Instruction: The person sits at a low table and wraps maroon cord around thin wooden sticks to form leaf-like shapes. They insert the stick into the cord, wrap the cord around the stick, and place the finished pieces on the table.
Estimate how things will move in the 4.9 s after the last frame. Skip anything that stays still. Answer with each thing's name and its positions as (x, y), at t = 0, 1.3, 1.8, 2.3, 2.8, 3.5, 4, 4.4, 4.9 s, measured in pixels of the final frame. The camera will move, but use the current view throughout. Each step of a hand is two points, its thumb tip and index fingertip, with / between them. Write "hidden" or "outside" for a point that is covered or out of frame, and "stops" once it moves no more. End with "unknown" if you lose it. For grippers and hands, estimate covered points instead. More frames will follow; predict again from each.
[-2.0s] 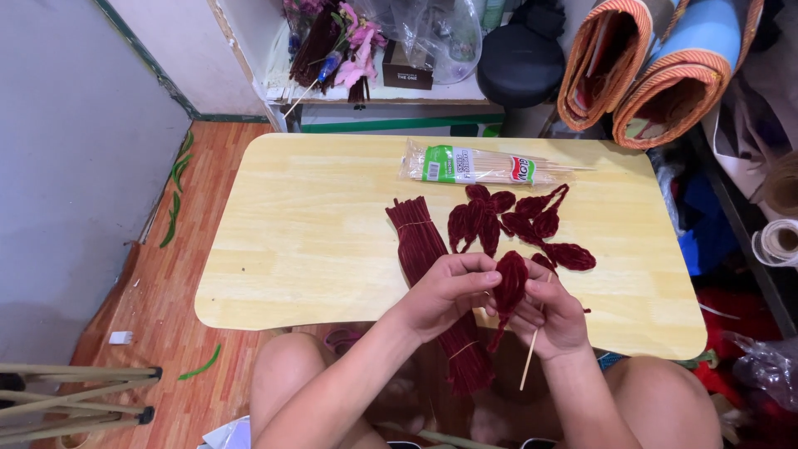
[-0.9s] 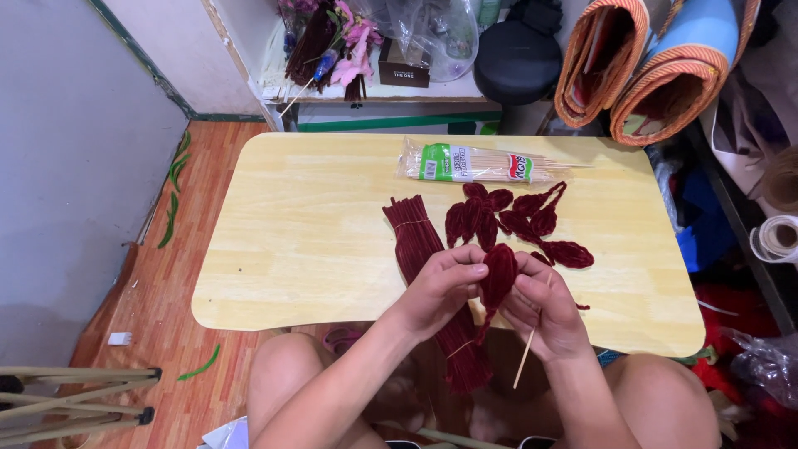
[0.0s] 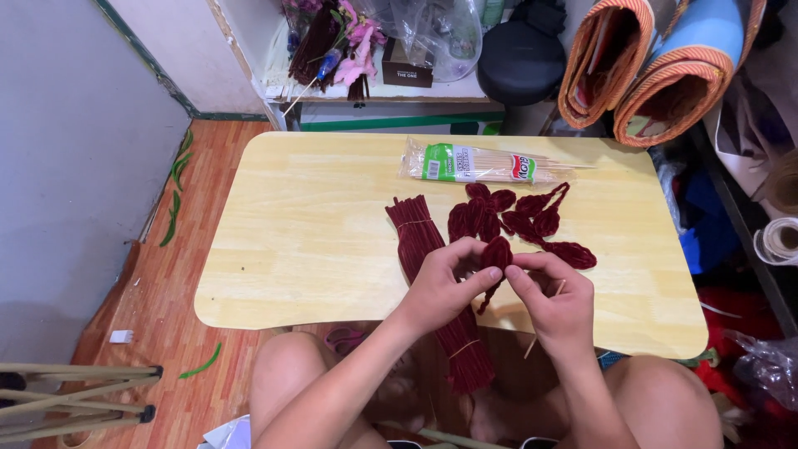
maroon chenille leaf: (495, 258) (495, 275) (497, 281) (501, 287) (493, 270) (467, 248) (469, 250) (488, 228) (488, 228)
thin wooden skewer: (545, 318) (540, 327) (532, 330) (530, 333) (539, 324) (526, 344) (527, 338) hidden hidden
left hand: (502, 272)/(501, 257) (499, 268)/(503, 263) (506, 286)/(503, 280) (506, 286)/(505, 280) (506, 276)/(503, 256) (442, 219)/(462, 236) (460, 228)/(467, 240) (422, 234)/(412, 228) (423, 270)/(409, 247)
right hand: (511, 267)/(512, 257) (504, 280)/(505, 277) (505, 286)/(503, 288) (511, 285)/(504, 288) (516, 267)/(508, 271) (480, 282)/(467, 286) (483, 282)/(473, 286) (519, 220)/(525, 219) (460, 290)/(464, 294)

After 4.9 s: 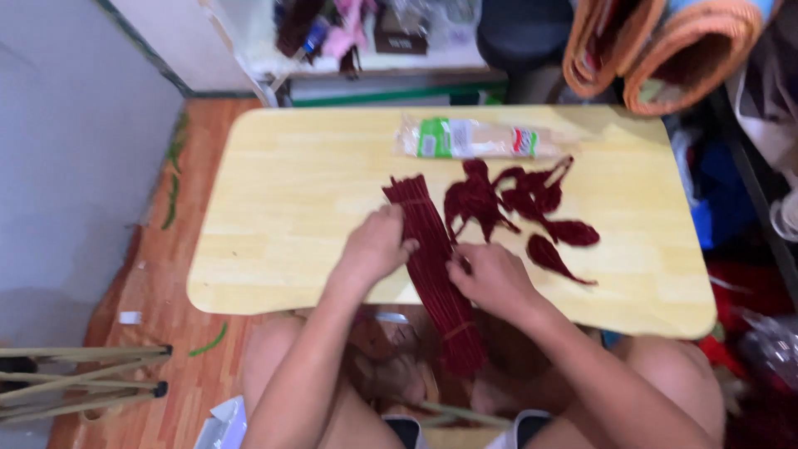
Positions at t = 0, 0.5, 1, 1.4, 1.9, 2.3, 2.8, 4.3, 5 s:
thin wooden skewer: hidden hidden (500, 299) (509, 284) (522, 261) (534, 240) (532, 245) (533, 244) (527, 240)
bundle of maroon chenille stems: (435, 273) (434, 265) (440, 262) (438, 257) (427, 274) stops
maroon chenille cord length: hidden hidden (471, 217) (496, 267) (442, 223) (475, 218) (474, 221) (472, 225) (463, 228)
left hand: (413, 248)/(399, 225) (404, 218)/(419, 204) (430, 239)/(421, 214) (438, 194)/(447, 188) (429, 194)/(454, 206) (473, 224)/(489, 241) (474, 225)/(490, 243) (471, 226)/(483, 238) (464, 223)/(480, 234)
right hand: (451, 269)/(456, 272) (443, 265)/(452, 260) (482, 226)/(477, 236) (503, 216)/(496, 221) (478, 230)/(471, 218) (490, 215)/(481, 205) (485, 218)/(475, 216) (481, 220)/(471, 220) (475, 227)/(465, 218)

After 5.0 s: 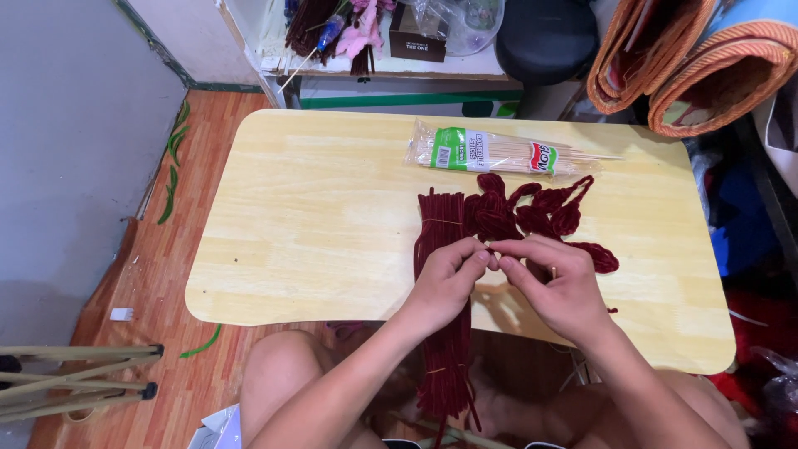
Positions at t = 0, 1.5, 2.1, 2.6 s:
thin wooden skewer: (554, 274) (550, 276) (497, 359) (521, 321)
maroon chenille cord length: (485, 256) (476, 255) (434, 272) (393, 239)
left hand: (486, 251)/(502, 264) (476, 259)/(489, 274) (411, 206)/(431, 220) (276, 170)/(289, 166)
right hand: (497, 256)/(487, 246) (498, 267)/(483, 256) (444, 302)/(438, 332) (480, 257)/(474, 279)

